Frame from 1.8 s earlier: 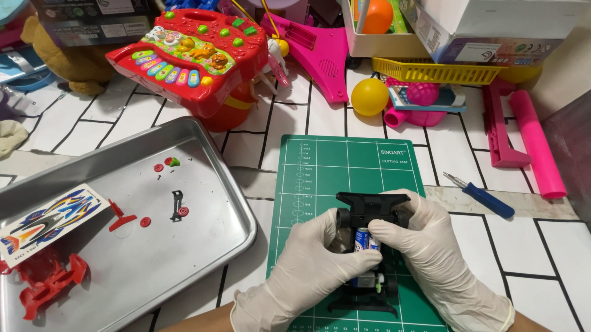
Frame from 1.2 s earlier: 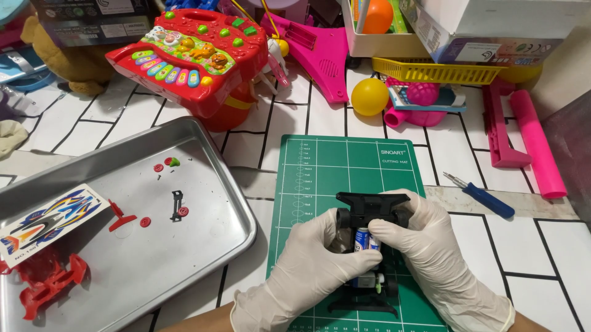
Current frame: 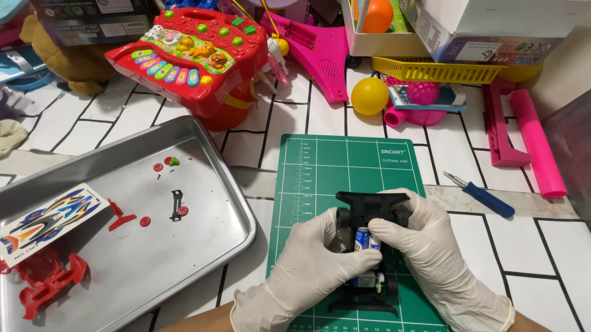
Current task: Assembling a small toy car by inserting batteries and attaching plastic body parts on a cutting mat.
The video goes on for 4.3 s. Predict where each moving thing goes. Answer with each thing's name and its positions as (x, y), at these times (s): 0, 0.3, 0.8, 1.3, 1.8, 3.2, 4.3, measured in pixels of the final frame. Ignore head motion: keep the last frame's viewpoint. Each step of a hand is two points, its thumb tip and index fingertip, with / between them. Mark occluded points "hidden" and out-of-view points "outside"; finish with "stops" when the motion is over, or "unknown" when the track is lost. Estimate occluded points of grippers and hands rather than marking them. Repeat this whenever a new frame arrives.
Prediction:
black toy car chassis: (368, 254) (370, 255) (370, 255) (370, 256) (369, 256) (370, 257) (353, 238)
blue AA battery: (361, 248) (362, 250) (363, 250) (363, 251) (362, 250) (363, 251) (349, 233)
blue AA battery: (374, 249) (376, 251) (376, 251) (377, 251) (376, 251) (377, 252) (362, 232)
left hand: (379, 255)/(372, 226) (381, 256)/(372, 233) (381, 258)/(371, 232) (380, 258)/(370, 236) (382, 258)/(372, 232) (381, 259)/(374, 233) (366, 249)/(331, 178)
right hand: (370, 223)/(373, 206) (373, 224)/(375, 207) (373, 225)/(377, 209) (373, 225)/(376, 208) (372, 226)/(375, 208) (374, 227)/(377, 213) (368, 233)/(394, 185)

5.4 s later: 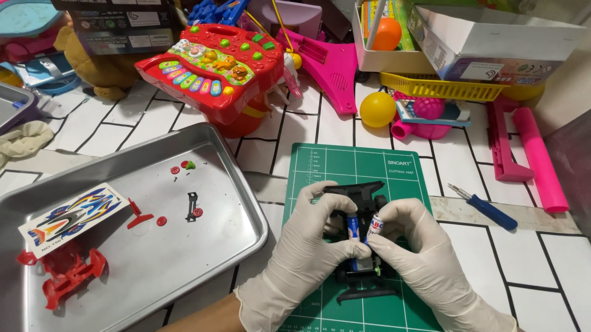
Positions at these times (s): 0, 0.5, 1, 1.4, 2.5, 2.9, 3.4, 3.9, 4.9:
black toy car chassis: (359, 242) (361, 259) stops
blue AA battery: (354, 233) (353, 236) (354, 243) (355, 241) (355, 244) (353, 248) (297, 198) (232, 220) (208, 212)
blue AA battery: (372, 234) (372, 234) (371, 231) (366, 231) (370, 241) (363, 250) hidden hidden (220, 222)
left hand: (372, 253)/(352, 212) (371, 279)/(351, 217) (365, 272)/(363, 225) (361, 258)/(360, 228) (370, 260)/(363, 232) (372, 262)/(370, 236) (320, 193)/(320, 180) (225, 232)/(249, 230) (187, 213)/(203, 213)
right hand: (368, 236)/(380, 224) (367, 237)/(381, 224) (369, 235)/(378, 220) (364, 241)/(364, 223) (371, 246)/(368, 232) (371, 250)/(370, 242) (390, 233)/(381, 229) (375, 243)/(368, 240) (373, 245)/(368, 244)

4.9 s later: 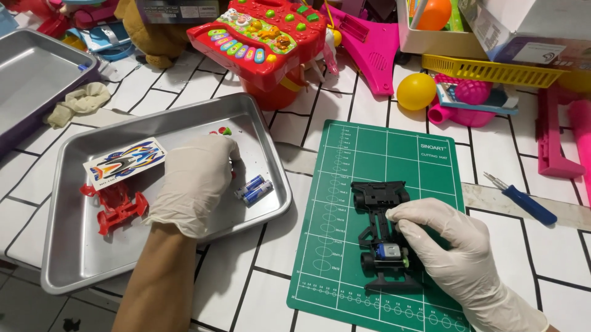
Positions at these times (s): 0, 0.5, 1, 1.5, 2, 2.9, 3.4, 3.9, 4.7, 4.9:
small black plastic clip: hidden (335, 159) (403, 202) (386, 210) (382, 213) (385, 215) (387, 215) (386, 219) (379, 212) (379, 212)
left hand: (223, 176)/(237, 178) (330, 146)/(337, 136) (398, 194)/(404, 189) (363, 228)/(381, 188) (361, 232)/(386, 190) (360, 227)/(378, 214) (360, 225)/(377, 215) (369, 221)/(380, 216) (318, 157)/(318, 148) (246, 147)/(253, 143)
right hand: (401, 221)/(396, 219) (407, 222)/(405, 206) (402, 230)/(407, 214) (406, 217)/(397, 216) (400, 220)/(388, 217) (407, 217)/(392, 216) (412, 218)/(395, 220) (413, 223)/(392, 223) (427, 212)/(396, 207) (426, 211)/(400, 207)

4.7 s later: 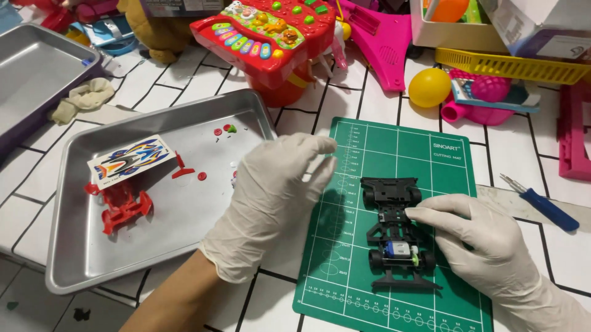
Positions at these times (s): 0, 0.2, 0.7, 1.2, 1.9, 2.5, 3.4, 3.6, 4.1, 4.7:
red toy car body shell: (121, 203) (121, 203) (121, 203) (125, 205) (300, 219) (440, 211) (382, 217) (377, 225) (418, 222) (408, 228)
flame-pattern sticker sheet: (131, 161) (131, 161) (140, 156) (141, 156) (160, 152) stops
left hand: (330, 159)/(331, 151) (255, 148)/(261, 143) (144, 206)/(156, 228) (118, 224)/(121, 210) (261, 258)/(286, 233) (408, 223)/(425, 194) (390, 176)/(395, 167) (388, 186)/(394, 181) (375, 187)/(383, 146) (370, 194)/(384, 166)
right hand: (444, 219)/(412, 213) (444, 217)/(415, 213) (441, 219)/(411, 216) (436, 222)/(410, 221) (413, 252)/(440, 216) (458, 214)/(514, 155) (426, 252)/(408, 220) (412, 268)/(400, 232) (454, 252)/(443, 227) (439, 269)/(433, 238)

